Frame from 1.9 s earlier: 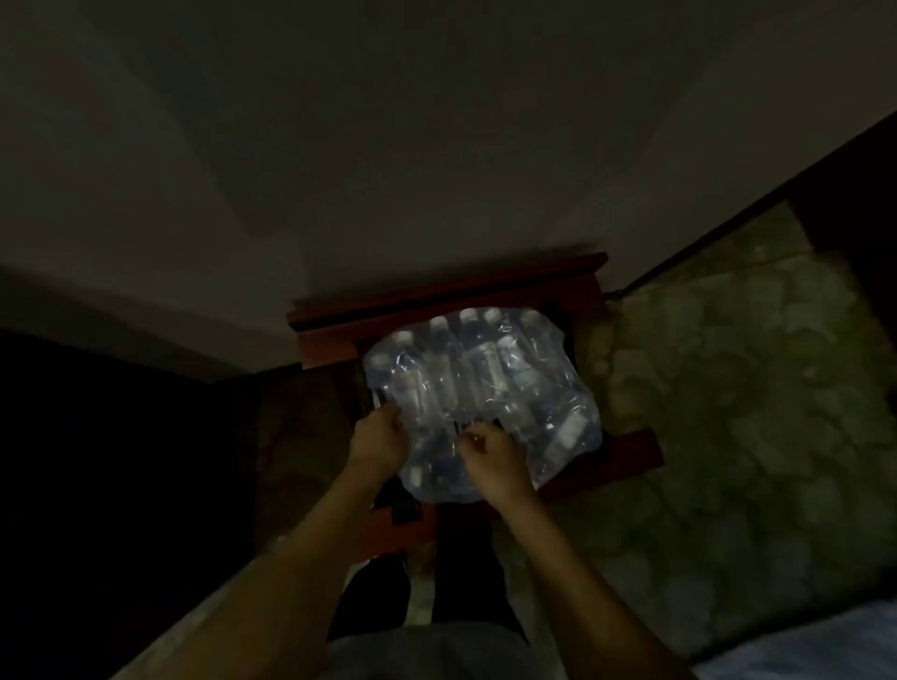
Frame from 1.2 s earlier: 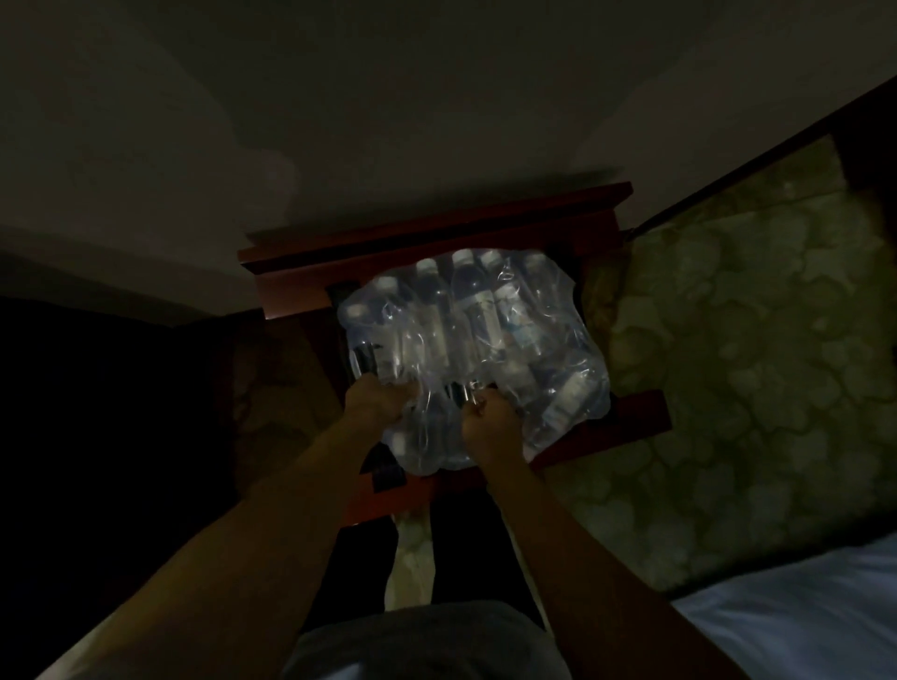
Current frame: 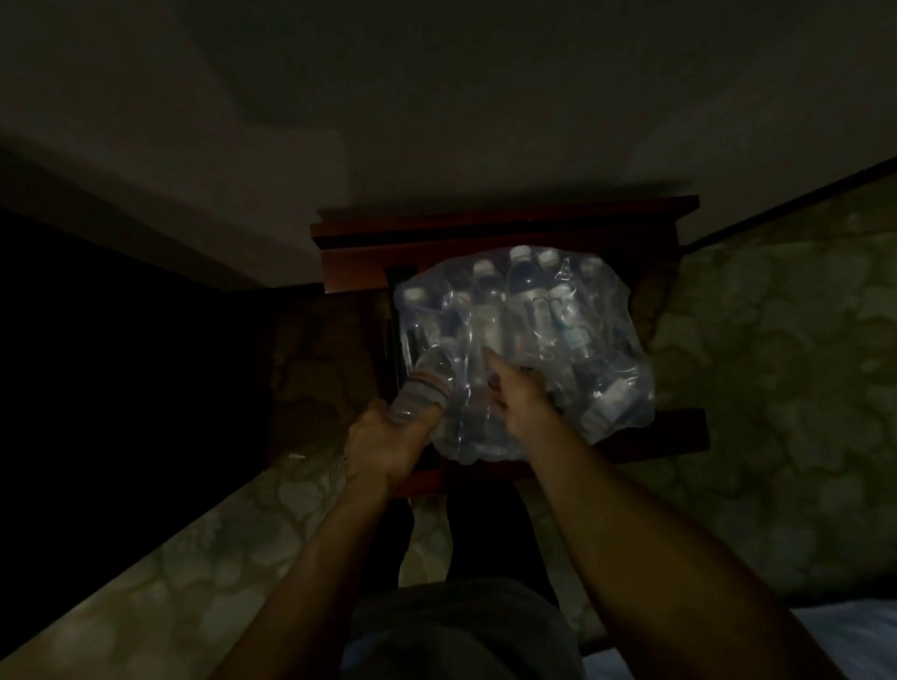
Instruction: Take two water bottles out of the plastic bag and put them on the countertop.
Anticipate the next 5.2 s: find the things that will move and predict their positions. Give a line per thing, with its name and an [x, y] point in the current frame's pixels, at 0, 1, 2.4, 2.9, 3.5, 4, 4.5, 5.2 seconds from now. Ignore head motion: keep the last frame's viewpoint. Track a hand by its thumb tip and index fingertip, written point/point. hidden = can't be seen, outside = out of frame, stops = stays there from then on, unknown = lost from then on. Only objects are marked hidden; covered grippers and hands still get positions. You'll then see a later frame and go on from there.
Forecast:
clear water bottle with white cap: [419, 393] [347, 419] hidden hidden hidden hidden hidden hidden
left hand: [431, 400]/[400, 406] [356, 383]/[378, 412] unknown
right hand: [479, 350]/[486, 364] [506, 295]/[566, 294] unknown

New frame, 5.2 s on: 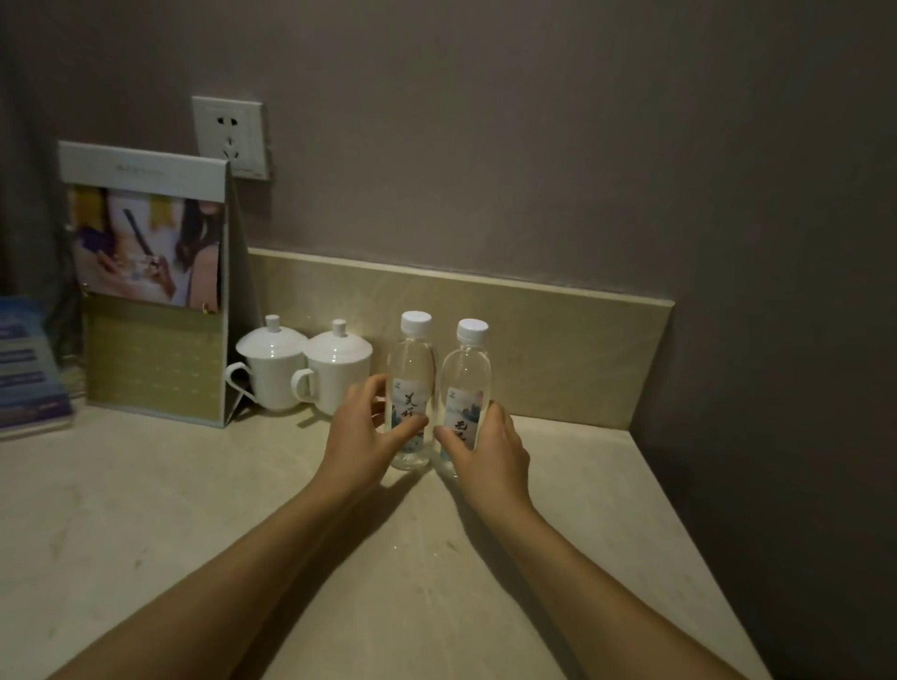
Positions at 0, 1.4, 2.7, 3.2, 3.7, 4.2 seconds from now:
clear water bottle with white cap: [411, 393] [397, 358] [396, 354] [395, 354] [395, 354] hidden
clear water bottle with white cap: [462, 400] [442, 364] [440, 360] [440, 360] [440, 360] hidden
left hand: [426, 418]/[403, 379] [403, 399]/[383, 387] [401, 400]/[380, 387] [438, 419]/[425, 427] [734, 444]/[718, 464] outside
right hand: [434, 423]/[470, 409] [422, 403]/[450, 393] [420, 396]/[450, 385] [473, 407]/[494, 390] [814, 467]/[795, 499] outside

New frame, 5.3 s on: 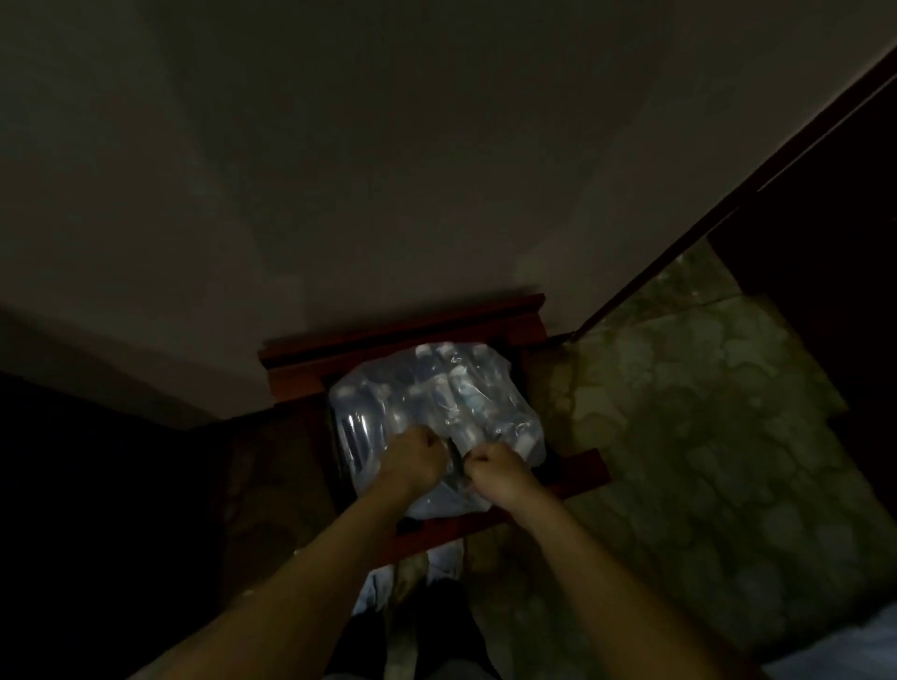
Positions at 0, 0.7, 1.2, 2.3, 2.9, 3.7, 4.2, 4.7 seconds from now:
clear water bottle with white cap: hidden hidden hidden [435, 437] [427, 450] [422, 460] [396, 396] [101, 447]
clear water bottle with white cap: hidden hidden hidden hidden [466, 412] [478, 444] [471, 378] [299, 400]
left hand: [430, 440]/[434, 463] [459, 429]/[435, 413] [456, 419]/[454, 435] [444, 430]/[444, 456] [426, 441]/[440, 473] [419, 428]/[432, 455] [403, 391]/[404, 397] [195, 580]/[108, 459]
right hand: [470, 463]/[463, 477] [462, 465]/[454, 457] [460, 471]/[460, 466] [459, 420]/[484, 412] [445, 433]/[451, 446] [444, 433]/[475, 449] [441, 354]/[464, 381] [287, 469]/[288, 420]

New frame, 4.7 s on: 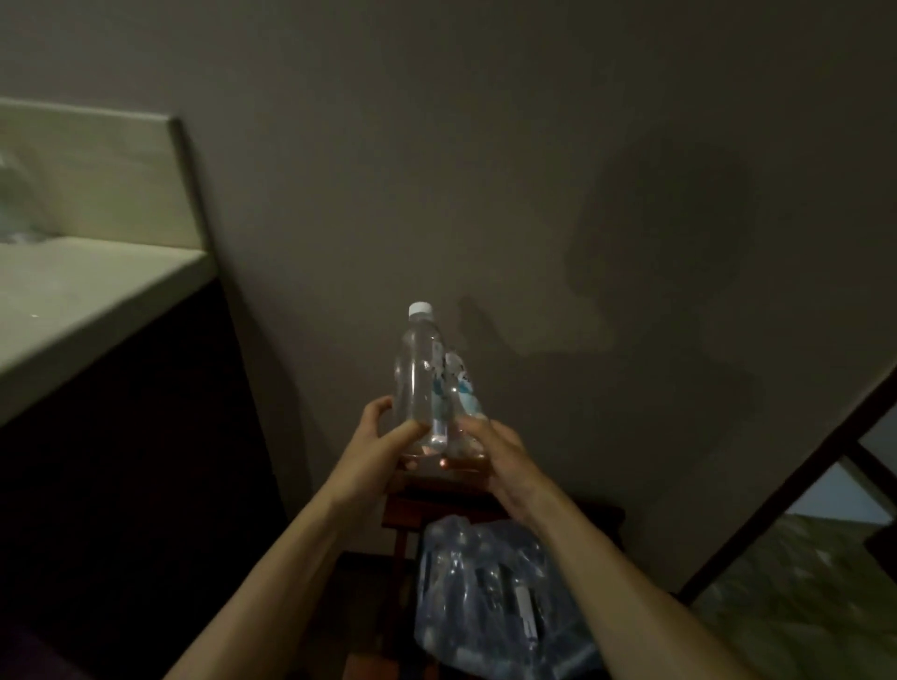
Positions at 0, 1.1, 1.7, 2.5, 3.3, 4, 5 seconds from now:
clear water bottle with white cap: [422, 386] outside outside [20, 224] outside outside [13, 190]
clear water bottle with white cap: [461, 407] [90, 279] [51, 235] [47, 222] [25, 215] [24, 200] [42, 190]
left hand: [429, 425]/[410, 399] outside outside outside/[17, 229] outside outside [3, 212]/outside
right hand: [455, 418]/[450, 424] [31, 353]/[62, 321] outside/[64, 253] [8, 263]/[70, 246] outside/[52, 247] [5, 235]/[53, 228] [24, 226]/[62, 218]

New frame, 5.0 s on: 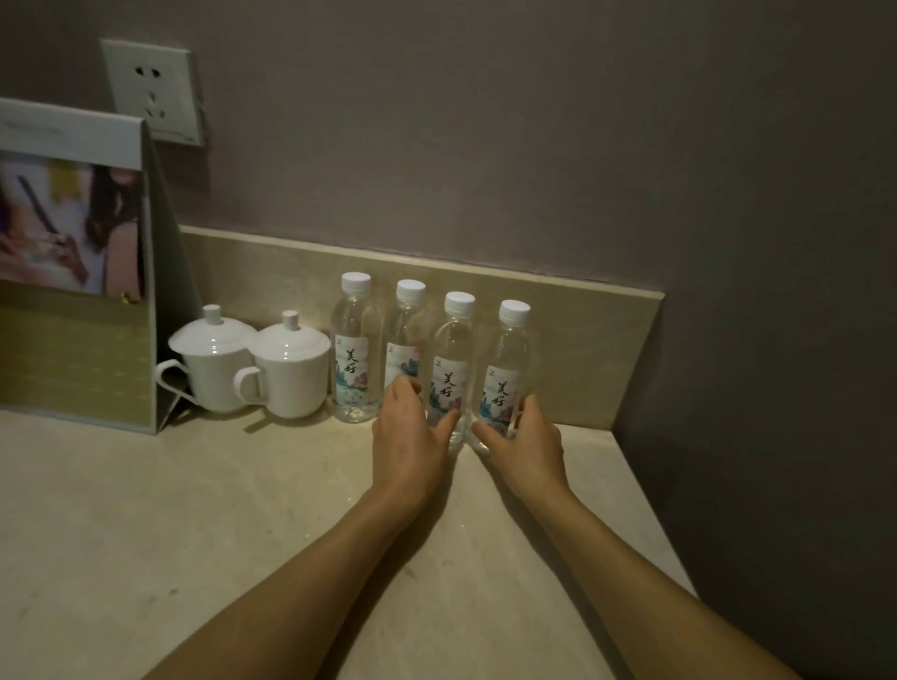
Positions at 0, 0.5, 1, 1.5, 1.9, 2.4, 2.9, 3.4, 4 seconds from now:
left hand: [458, 407]/[428, 388] [457, 404]/[428, 389] [460, 398]/[433, 388] [457, 394]/[433, 391] [461, 395]/[436, 390] [468, 401]/[454, 419] [537, 403]/[534, 445] outside outside
right hand: [470, 423]/[502, 407] [471, 418]/[502, 403] [474, 408]/[505, 398] [478, 408]/[507, 395] [481, 409]/[506, 394] [491, 409]/[526, 391] [592, 430]/[600, 414] outside outside

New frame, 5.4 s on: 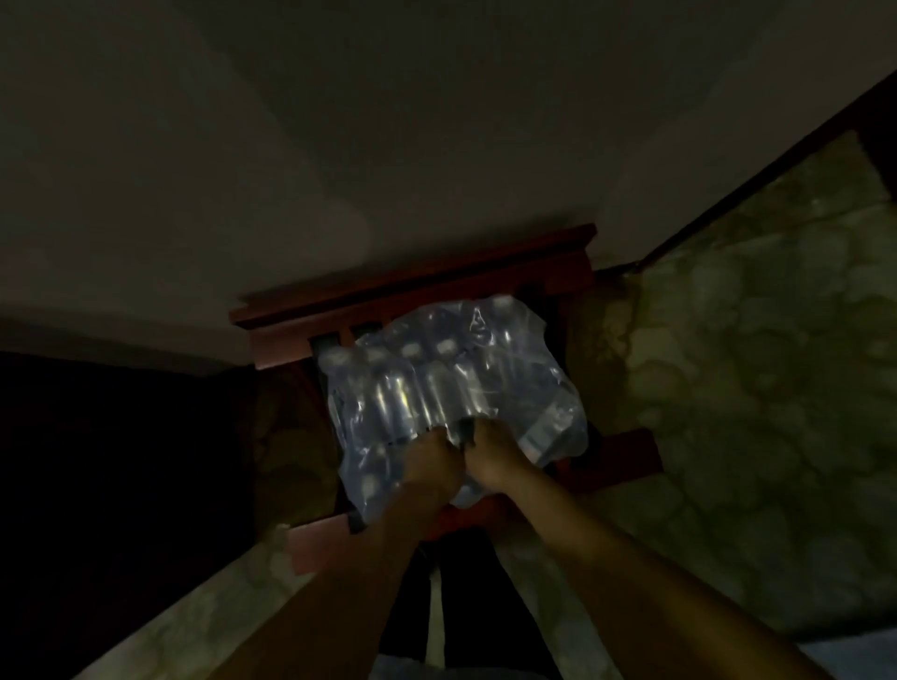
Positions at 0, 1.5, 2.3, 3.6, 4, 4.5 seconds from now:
clear water bottle with white cap: hidden hidden hidden [375, 530] [65, 489] hidden
clear water bottle with white cap: hidden [466, 439] [506, 440] [492, 465] [238, 462] hidden
left hand: [445, 444]/[448, 448] [437, 442]/[431, 445] [455, 438]/[441, 442] [388, 481]/[416, 501] [140, 554]/[178, 523] unknown
right hand: [466, 440]/[472, 422] [452, 452]/[473, 455] [480, 428]/[515, 418] [443, 430]/[501, 426] [216, 462]/[278, 442] unknown

